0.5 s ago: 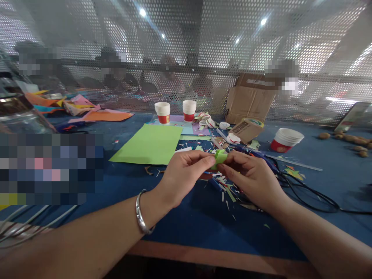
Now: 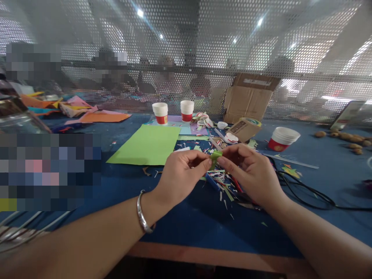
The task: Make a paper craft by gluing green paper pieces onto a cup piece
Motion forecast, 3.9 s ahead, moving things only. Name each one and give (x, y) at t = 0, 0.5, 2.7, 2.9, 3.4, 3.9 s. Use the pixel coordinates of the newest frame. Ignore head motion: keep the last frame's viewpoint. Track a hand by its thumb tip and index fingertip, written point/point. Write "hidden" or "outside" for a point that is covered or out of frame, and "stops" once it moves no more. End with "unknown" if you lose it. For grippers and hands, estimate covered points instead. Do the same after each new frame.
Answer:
small green paper strip: (215, 158) (216, 161) (207, 153) stops
dark-handled scissors: hidden hidden (257, 179) (235, 151) (233, 159) (232, 160)
left hand: (217, 162)/(217, 163) (219, 165)/(217, 168) (205, 156)/(206, 156) (205, 153)/(206, 156) (203, 153)/(203, 151) (205, 153)/(206, 153)
right hand: (218, 158)/(220, 156) (219, 160)/(218, 162) (257, 189)/(263, 194) (241, 157)/(246, 167) (235, 152)/(229, 167) (230, 156)/(233, 172)

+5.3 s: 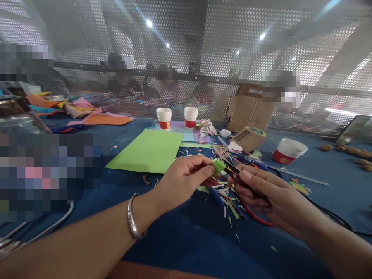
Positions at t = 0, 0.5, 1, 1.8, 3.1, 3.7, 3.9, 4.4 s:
small green paper strip: (219, 166) (222, 171) (224, 183) (221, 177) (211, 169) (215, 173) (220, 176) (221, 179)
dark-handled scissors: (238, 173) (239, 179) (241, 174) (248, 169) (237, 174) (238, 177) (237, 182) (238, 186)
left hand: (217, 169)/(220, 172) (222, 174)/(226, 178) (223, 182)/(223, 188) (224, 163)/(216, 166) (217, 165)/(208, 168) (220, 173)/(213, 174) (225, 179)/(216, 179) (227, 185)/(216, 182)
right hand: (239, 172)/(244, 187) (237, 173)/(237, 188) (225, 181)/(230, 182) (230, 174)/(231, 177) (238, 170)/(232, 194) (238, 171)/(235, 198) (237, 172)/(236, 201) (234, 176)/(244, 204)

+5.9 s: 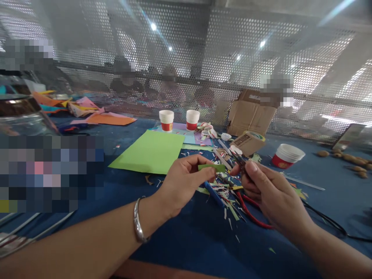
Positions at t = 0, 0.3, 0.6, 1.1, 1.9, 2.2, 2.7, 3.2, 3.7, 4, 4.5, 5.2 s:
small green paper strip: (213, 168) (212, 168) (217, 172) (216, 173) (215, 172) (215, 173) (218, 174) (218, 186) (218, 192) (220, 177) (227, 182) (217, 165)
dark-handled scissors: (242, 168) (233, 175) (233, 180) (235, 180) (232, 179) (233, 179) (242, 175) (242, 177) (244, 182) (240, 175) (246, 177) (236, 171)
left hand: (220, 170)/(215, 170) (219, 171)/(214, 171) (220, 175)/(218, 175) (221, 176)/(218, 175) (220, 175)/(217, 176) (221, 176)/(217, 176) (225, 176)/(221, 177) (222, 173)/(224, 189) (226, 182)/(224, 189) (226, 173)/(215, 171) (232, 180)/(222, 174) (222, 166)/(215, 172)
right hand: (244, 164)/(232, 177) (232, 174)/(231, 192) (233, 175)/(237, 196) (233, 176)/(243, 197) (231, 176)/(239, 196) (232, 177)/(246, 199) (227, 178)/(230, 184) (228, 185)/(230, 191) (228, 188)/(230, 192) (239, 177)/(229, 188) (225, 185)/(231, 191) (237, 171)/(230, 189)

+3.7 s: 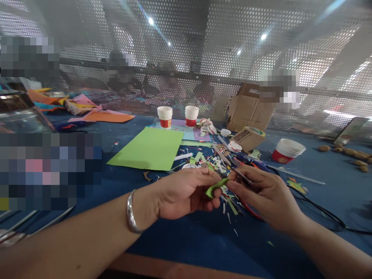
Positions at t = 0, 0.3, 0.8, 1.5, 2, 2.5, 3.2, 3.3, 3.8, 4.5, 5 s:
small green paper strip: (216, 187) (218, 171) (225, 177) (215, 160) (220, 166) (222, 166) (217, 168) (217, 168) (216, 167) (214, 162) (218, 175)
dark-handled scissors: (242, 177) (238, 170) (245, 171) (235, 166) (235, 165) (236, 167) (235, 172) (235, 172) (234, 173) (232, 164) (240, 167)
left hand: (225, 177)/(222, 184) (224, 168)/(213, 166) (230, 175)/(220, 169) (220, 161)/(213, 167) (225, 167)/(218, 173) (227, 168)/(219, 173) (228, 169)/(219, 171) (227, 169)/(219, 171) (225, 169)/(219, 170) (220, 161)/(216, 166) (230, 180)/(220, 181)
right hand: (226, 182)/(228, 187) (238, 172)/(228, 183) (224, 180)/(229, 186) (235, 166)/(229, 184) (235, 167)/(233, 187) (234, 168)/(235, 188) (234, 169)/(241, 190) (234, 169)/(240, 190) (232, 170)/(243, 191) (234, 165)/(234, 184) (223, 173)/(226, 176)

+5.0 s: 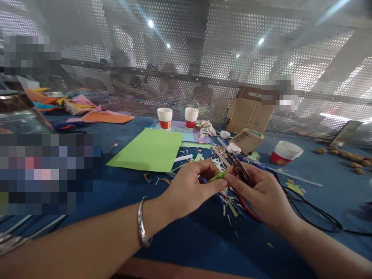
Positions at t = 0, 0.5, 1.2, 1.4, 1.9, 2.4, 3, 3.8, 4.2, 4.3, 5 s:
small green paper strip: (219, 177) (218, 167) (223, 173) (223, 173) (218, 172) (218, 181) (213, 172) (223, 182) (224, 182) stops
dark-handled scissors: (240, 169) (232, 168) (232, 174) (232, 175) (236, 167) (239, 171) (233, 170) (242, 171) stops
left hand: (231, 182)/(220, 183) (229, 171)/(213, 176) (232, 177)/(217, 181) (232, 177)/(218, 181) (229, 173)/(216, 178) (232, 188)/(221, 188) (223, 177)/(217, 177) (230, 187)/(220, 188) (235, 181)/(222, 187) stops
right hand: (224, 175)/(226, 178) (233, 170)/(231, 185) (230, 175)/(232, 192) (230, 174)/(233, 193) (236, 170)/(239, 188) (224, 179)/(227, 185) (234, 172)/(233, 188) (225, 179)/(227, 181) (227, 177)/(228, 180) (227, 177)/(228, 180) (224, 181)/(227, 181)

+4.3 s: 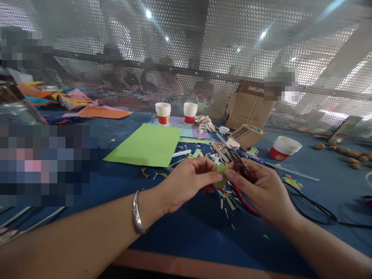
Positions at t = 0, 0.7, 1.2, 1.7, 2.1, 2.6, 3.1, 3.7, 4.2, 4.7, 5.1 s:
small green paper strip: (221, 176) (220, 179) (217, 178) (215, 182) (218, 182) (219, 180) (218, 172) (216, 172) (218, 175) (217, 183) (219, 177)
dark-handled scissors: (240, 164) (238, 164) (237, 169) (234, 176) (233, 167) (237, 164) (240, 167) (233, 168) (234, 170) (232, 177) (234, 172)
left hand: (232, 175)/(220, 178) (230, 176)/(219, 178) (221, 175)/(215, 172) (217, 177)/(213, 172) (218, 177)/(218, 174) (223, 169)/(220, 175) (221, 178)/(221, 172) (221, 178)/(222, 167) (222, 183)/(223, 170) (220, 183)/(218, 181) (223, 180)/(214, 176)
right hand: (224, 171)/(225, 174) (221, 175)/(225, 175) (222, 175)/(221, 177) (218, 180)/(219, 182) (220, 176)/(221, 179) (220, 176)/(223, 177) (223, 174)/(223, 169) (224, 178)/(221, 171) (224, 175)/(223, 173) (222, 179)/(222, 179) (223, 176)/(223, 176)

